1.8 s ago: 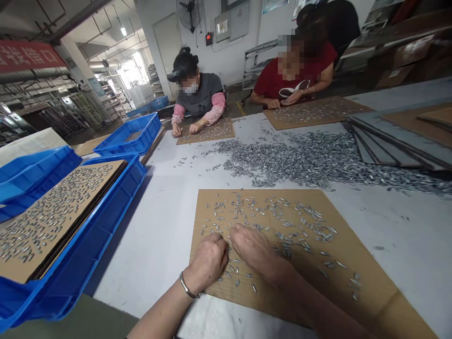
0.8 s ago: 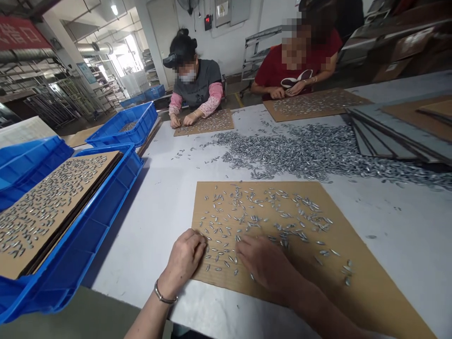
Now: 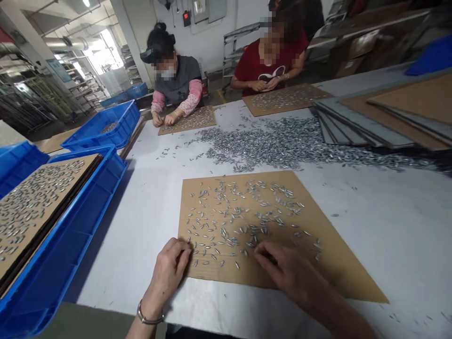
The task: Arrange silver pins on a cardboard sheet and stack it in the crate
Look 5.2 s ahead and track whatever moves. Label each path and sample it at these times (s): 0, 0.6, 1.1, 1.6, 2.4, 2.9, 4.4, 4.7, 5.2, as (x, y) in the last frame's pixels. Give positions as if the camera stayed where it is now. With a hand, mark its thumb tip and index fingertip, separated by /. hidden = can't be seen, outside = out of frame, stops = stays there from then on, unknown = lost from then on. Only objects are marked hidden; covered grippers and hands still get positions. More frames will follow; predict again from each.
left hand: (189, 249)/(193, 253) (218, 232)/(222, 237) (219, 234)/(221, 243) (189, 222)/(193, 227) (183, 257)/(186, 259) (184, 254)/(186, 257) (216, 232)/(218, 235) stops
right hand: (258, 252)/(260, 263) (244, 233)/(240, 243) (245, 230)/(239, 238) (232, 231)/(231, 237) (207, 228)/(210, 237) (222, 217)/(224, 226) (230, 220)/(229, 227) (224, 217)/(224, 224) (229, 220)/(229, 228)

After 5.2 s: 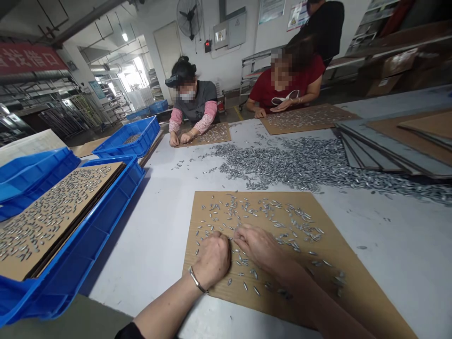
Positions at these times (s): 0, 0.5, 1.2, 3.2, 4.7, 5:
left hand: (222, 247)/(226, 249) (217, 249)/(222, 246) (221, 246)/(224, 252) (195, 235)/(201, 237) (210, 227)/(211, 229) (215, 226)/(216, 231)
right hand: (239, 236)/(239, 244) (242, 239)/(240, 246) (239, 240)/(240, 248) (232, 237)/(233, 248) (224, 219)/(227, 226) (225, 220)/(227, 228)

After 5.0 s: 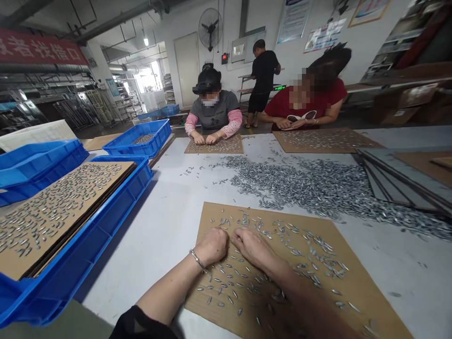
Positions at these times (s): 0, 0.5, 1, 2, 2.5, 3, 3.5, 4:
left hand: (224, 242)/(224, 247) (202, 233)/(205, 239) (217, 229)/(218, 234) (209, 226)/(212, 230) (203, 236)/(205, 241) (198, 237)/(199, 242) (239, 277)/(241, 287) (245, 281)/(246, 289)
right hand: (236, 236)/(237, 246) (231, 236)/(232, 245) (232, 229)/(233, 236) (242, 247)/(241, 255) (228, 245)/(226, 251) (231, 240)/(231, 247) (277, 299)/(277, 315) (277, 308)/(272, 324)

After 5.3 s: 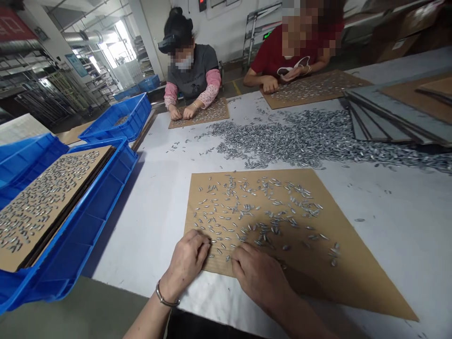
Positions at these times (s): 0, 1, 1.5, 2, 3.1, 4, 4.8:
left hand: (207, 242)/(211, 247) (232, 231)/(235, 238) (235, 237)/(234, 243) (231, 235)/(234, 243) (237, 223)/(238, 230) (239, 225)/(242, 229) (255, 221)/(251, 224)
right hand: (240, 257)/(239, 268) (252, 232)/(250, 242) (257, 240)/(255, 250) (274, 236)/(275, 247) (262, 235)/(258, 242) (269, 220)/(271, 232) (278, 233)/(275, 241)

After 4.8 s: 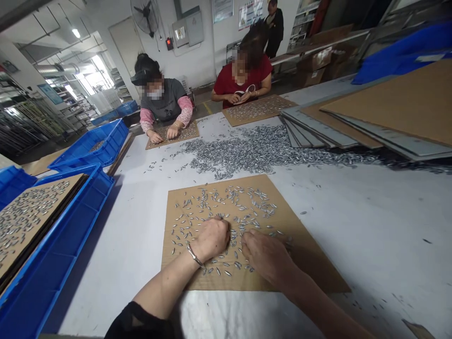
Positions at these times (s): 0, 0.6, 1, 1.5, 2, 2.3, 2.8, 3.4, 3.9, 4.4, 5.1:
left hand: (227, 231)/(226, 235) (221, 233)/(223, 238) (220, 236)/(223, 242) (221, 238)/(224, 246) (218, 237)/(224, 242) (229, 257)/(234, 264) (232, 267)/(234, 275) (207, 261)/(211, 271) (215, 263)/(221, 268) (233, 259)/(236, 267) (226, 257)/(231, 265)
right hand: (248, 240)/(247, 248) (248, 240)/(249, 248) (258, 246)/(259, 256) (276, 268)/(272, 271) (258, 245)/(257, 254) (258, 249)/(260, 258) (248, 255)/(251, 267) (245, 259)/(246, 270) (248, 253)/(250, 264) (250, 260)/(249, 273) (257, 250)/(258, 262)

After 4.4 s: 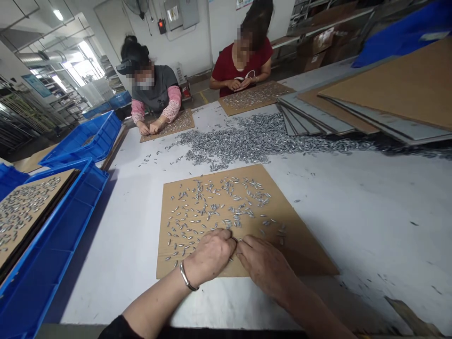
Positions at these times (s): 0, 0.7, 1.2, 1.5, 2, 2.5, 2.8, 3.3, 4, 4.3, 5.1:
left hand: (227, 248)/(230, 255) (220, 246)/(225, 254) (200, 226)/(204, 234) (192, 227)/(195, 236) (179, 230)/(181, 237) (198, 230)/(201, 239) (223, 224)/(223, 231) (223, 223)/(226, 228) (211, 215)/(216, 220) (217, 220)/(222, 225) (210, 216)/(215, 222)
right hand: (244, 248)/(243, 260) (250, 239)/(250, 249) (247, 250)/(249, 261) (248, 238)/(249, 246) (253, 232)/(252, 243) (233, 221)/(232, 228) (250, 219)/(250, 228) (254, 226)/(254, 235) (254, 227)/(251, 233) (249, 222)/(250, 232) (233, 228)/(232, 236)

